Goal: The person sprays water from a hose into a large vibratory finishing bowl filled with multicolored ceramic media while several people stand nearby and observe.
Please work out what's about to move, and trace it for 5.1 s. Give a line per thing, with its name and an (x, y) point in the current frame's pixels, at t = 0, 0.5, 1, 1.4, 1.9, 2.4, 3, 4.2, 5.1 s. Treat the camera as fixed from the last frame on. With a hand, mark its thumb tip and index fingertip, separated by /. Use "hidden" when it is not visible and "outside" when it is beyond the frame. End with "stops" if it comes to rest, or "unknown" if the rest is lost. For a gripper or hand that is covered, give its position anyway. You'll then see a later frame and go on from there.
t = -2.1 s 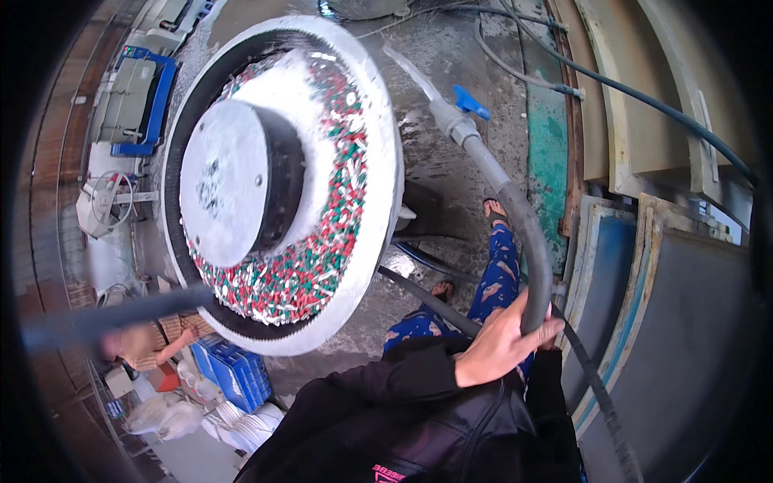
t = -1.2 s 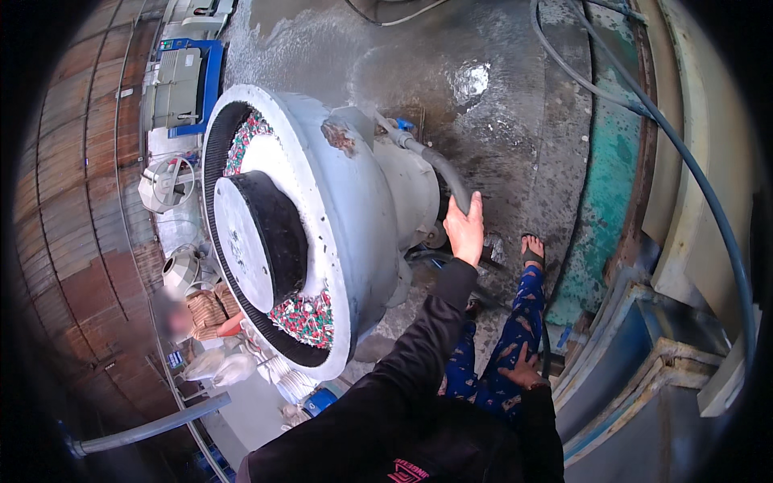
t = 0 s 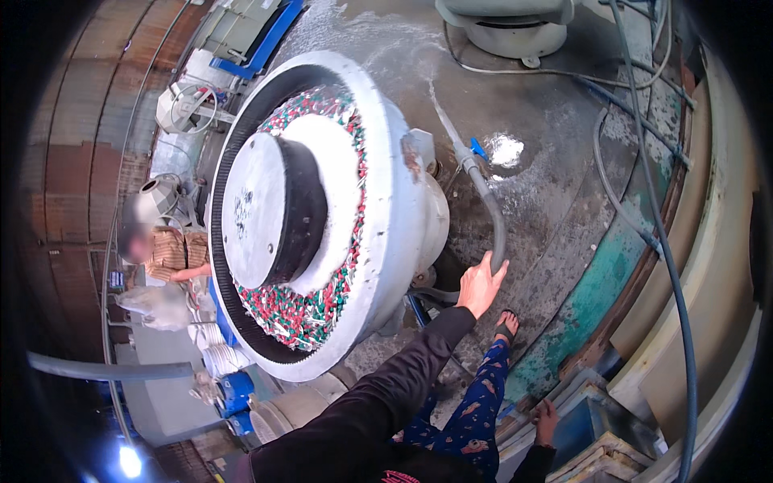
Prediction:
gray water hose with blue valve nozzle: (493, 208) (434, 320) (340, 399) (299, 391) (249, 358) (212, 321) (197, 300) (184, 234) (153, 234)
left hand: (505, 264)/(491, 254) (439, 359)/(433, 344) (352, 426)/(353, 413) (312, 414)/(312, 402) (253, 370)/(259, 369) (216, 331)/(218, 328) (199, 309)/(201, 309) (184, 240)/(187, 241) (153, 238)/(160, 249)
right hand: (544, 406)/(543, 399) (488, 401)/(486, 393) (423, 424)/(420, 415) (401, 402)/(402, 397) (386, 383)/(390, 378) (353, 381)/(355, 377) (275, 366)/(281, 369) (234, 294)/(236, 287) (251, 309)/(254, 306)

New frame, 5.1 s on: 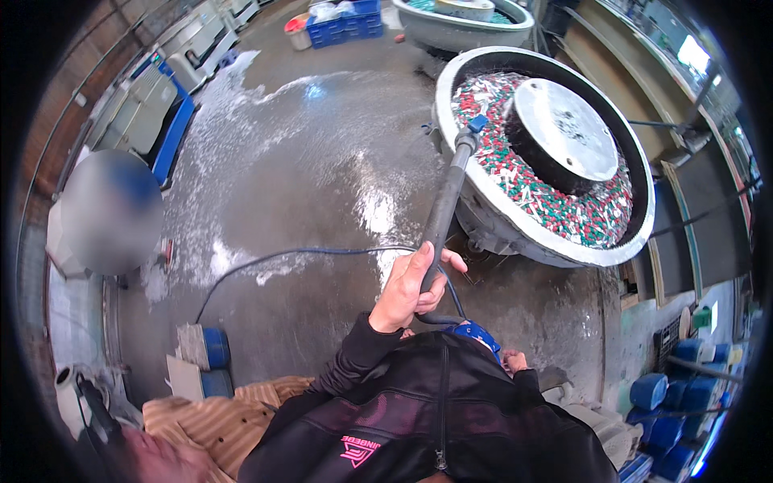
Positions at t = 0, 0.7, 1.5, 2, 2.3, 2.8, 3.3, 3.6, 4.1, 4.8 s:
gray water hose with blue valve nozzle: (444, 203) (445, 170) (408, 130) (376, 124) (377, 124) (389, 126) (397, 134) (396, 138) (387, 142) (398, 146)
left hand: (423, 240)/(459, 268) (448, 208)/(458, 224) (405, 169)/(406, 178) (368, 160)/(370, 167) (362, 168)/(363, 175) (375, 169)/(377, 175) (384, 177)/(385, 182) (381, 180)/(384, 186) (377, 181)/(380, 186) (384, 187)/(388, 191)
right hand: (505, 356)/(502, 351) (504, 339)/(500, 336) (477, 311)/(475, 311) (460, 314)/(457, 312) (453, 301)/(451, 298) (457, 291)/(453, 286) (467, 298)/(464, 292) stops

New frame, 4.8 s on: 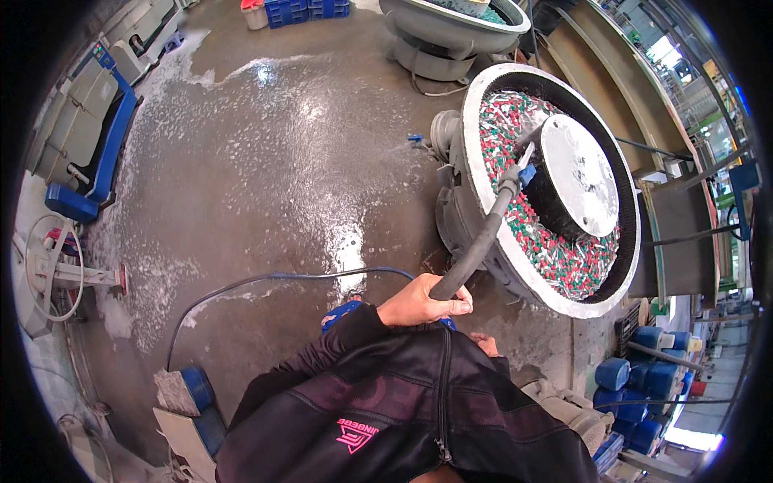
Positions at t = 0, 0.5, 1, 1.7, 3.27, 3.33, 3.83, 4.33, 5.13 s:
gray water hose with blue valve nozzle: (481, 244) (483, 236) (490, 241) (522, 277) (512, 183) (515, 184) (507, 159) (511, 144) (523, 157)
blue drain valve handle: (415, 138) (415, 138) (415, 138) (415, 138) (415, 138) (415, 138) (415, 138) (414, 156) (412, 152)
left hand: (468, 307)/(468, 307) (459, 278)/(466, 303) (470, 270)/(481, 301) (520, 322)/(518, 334) (513, 238)/(508, 228) (513, 237)/(505, 226) (400, 139)/(397, 151) (415, 152)/(409, 165) (410, 169)/(407, 152)
right hand: (474, 337)/(470, 332) (476, 343)/(470, 336) (491, 342)/(487, 341) (505, 353)/(503, 353) (470, 244)/(473, 242) (475, 238)/(479, 237) (481, 192)/(481, 199) (478, 154)/(474, 152) (496, 164)/(494, 177)

